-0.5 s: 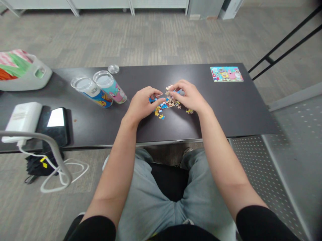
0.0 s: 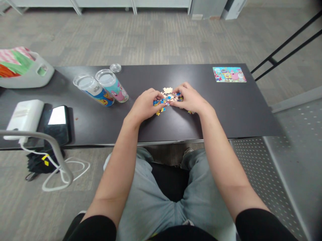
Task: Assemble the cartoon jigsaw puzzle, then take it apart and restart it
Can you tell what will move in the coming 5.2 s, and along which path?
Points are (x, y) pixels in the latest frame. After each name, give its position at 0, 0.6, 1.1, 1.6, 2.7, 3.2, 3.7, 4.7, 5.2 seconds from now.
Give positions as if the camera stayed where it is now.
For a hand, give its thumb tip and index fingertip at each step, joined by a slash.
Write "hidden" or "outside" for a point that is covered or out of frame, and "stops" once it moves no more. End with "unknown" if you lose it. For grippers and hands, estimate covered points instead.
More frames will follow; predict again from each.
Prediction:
pile of cartoon jigsaw pieces: (168, 99) (164, 100) (162, 100) (164, 103) (170, 103) (172, 105) (173, 105) (169, 105) (172, 104)
left hand: (164, 105)/(163, 102) (155, 100)/(157, 95) (152, 100)/(155, 96) (158, 96)/(159, 93) (166, 96)/(164, 94) (171, 102)/(172, 95) (173, 96)/(170, 95) (164, 96)/(167, 94) (168, 110)/(167, 102)
right hand: (171, 104)/(171, 95) (172, 94)/(171, 87) (170, 94)/(169, 92) (171, 99)/(171, 93) (174, 95)/(177, 93) (176, 95)/(179, 94) (173, 98)/(175, 98) (176, 99)/(178, 97) (181, 107)/(181, 103)

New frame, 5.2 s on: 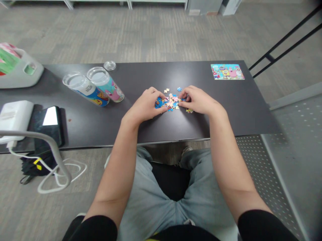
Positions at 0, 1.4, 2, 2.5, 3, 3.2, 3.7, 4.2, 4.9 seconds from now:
left hand: (166, 110)/(164, 101) (159, 98)/(161, 92) (168, 99)/(169, 93) (165, 94)/(168, 92) (166, 98)/(168, 95) (167, 97)/(168, 94) (167, 98)/(168, 96) (161, 97)/(162, 96) (150, 115)/(149, 107)
right hand: (179, 106)/(179, 102) (172, 97)/(168, 95) (167, 99)/(165, 89) (169, 99)/(167, 92) (168, 97)/(171, 94) (165, 96)/(171, 94) (165, 88)/(173, 91) (173, 93)/(175, 95) (182, 112)/(187, 106)

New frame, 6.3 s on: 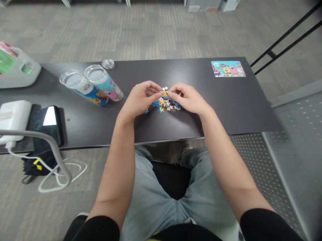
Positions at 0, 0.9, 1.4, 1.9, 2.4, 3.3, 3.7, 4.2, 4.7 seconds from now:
pile of cartoon jigsaw pieces: (166, 103) (164, 100) (169, 100) (169, 97) (172, 98) (163, 98) (170, 99) (166, 95) (165, 93)
left hand: (166, 97)/(161, 94) (153, 109)/(151, 104) (166, 108)/(165, 95) (169, 102)/(165, 87) (169, 100)/(172, 89) (163, 108)/(161, 91) (164, 102)/(167, 97) (161, 101)/(160, 90) (157, 97)/(160, 89)
right hand: (166, 94)/(167, 98) (171, 108)/(171, 98) (178, 96)/(179, 84) (175, 105)/(176, 93) (174, 104)/(175, 97) (167, 102)/(168, 95) (177, 106)/(179, 94) (176, 99)/(174, 94) (174, 100)/(173, 91)

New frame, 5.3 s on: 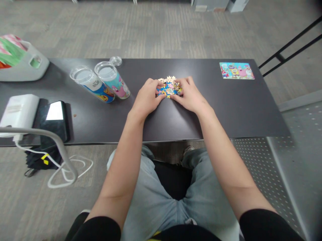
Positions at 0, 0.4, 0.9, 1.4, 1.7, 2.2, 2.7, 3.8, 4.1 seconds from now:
yellow and blue jigsaw piece: hidden (173, 98) (173, 110) (172, 114) stops
pink patterned jigsaw piece: hidden hidden hidden hidden (178, 95) (189, 93) (195, 94) stops
left hand: (161, 98)/(164, 88) (161, 93)/(163, 89) (160, 93)/(162, 88) (179, 100)/(168, 92) (170, 90)/(166, 89) (162, 98)/(162, 92) (162, 96)/(163, 90) (160, 94)/(161, 92) (163, 95)/(165, 88)
right hand: (171, 98)/(171, 83) (173, 98)/(171, 95) (172, 113)/(174, 111) (172, 97)/(176, 98) (176, 96)/(180, 98) (191, 94)/(192, 96) (197, 92)/(199, 94) (200, 92)/(201, 93) (182, 93)/(181, 89)

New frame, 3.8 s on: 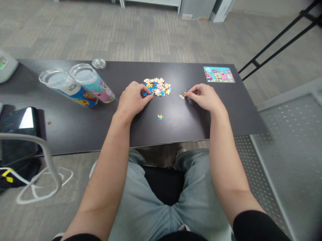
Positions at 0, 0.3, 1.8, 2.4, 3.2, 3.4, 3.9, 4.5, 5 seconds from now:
pale green and yellow jigsaw piece: hidden hidden hidden (165, 96) (169, 99) (169, 105) (166, 112) stops
left hand: (148, 97)/(149, 95) (151, 98)/(152, 91) (155, 97)/(157, 91) (161, 100)/(164, 96) (164, 102)/(166, 98) (160, 99)/(163, 98) (167, 100)/(166, 97) (173, 99)/(165, 97) (174, 99)/(167, 98)
right hand: (187, 95)/(189, 96) (170, 96)/(168, 93) (167, 121)/(170, 117) (169, 99)/(168, 97) (170, 97)/(172, 99) (170, 103)/(171, 105) (163, 95)/(169, 105) (164, 96)/(172, 106) (162, 101)/(173, 111)

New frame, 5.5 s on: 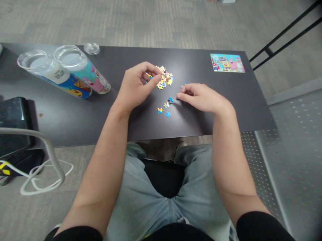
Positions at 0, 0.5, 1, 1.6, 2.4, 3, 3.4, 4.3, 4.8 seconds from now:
blue jigsaw piece: (171, 100) (167, 104) (166, 111) stops
yellow jigsaw piece: hidden hidden hidden (166, 97) (182, 91) (182, 94) (182, 94) hidden hidden
cream jigsaw piece: hidden hidden hidden hidden hidden (162, 88) (163, 90) (167, 97) (184, 91)
left hand: (167, 76)/(159, 78) (153, 84)/(153, 80) (157, 92)/(159, 87) (154, 86)/(158, 83) (157, 92)/(161, 87) (159, 94)/(161, 86) (161, 96)/(162, 88) (157, 92)/(161, 86) (159, 96)/(165, 90)
right hand: (173, 98)/(180, 101) (163, 107)/(173, 102) (159, 107)/(171, 102) (166, 96)/(175, 96) (182, 93)/(180, 89) (183, 94)/(181, 90) (184, 92)/(187, 90) (166, 96)/(180, 91) (186, 91)/(198, 85)

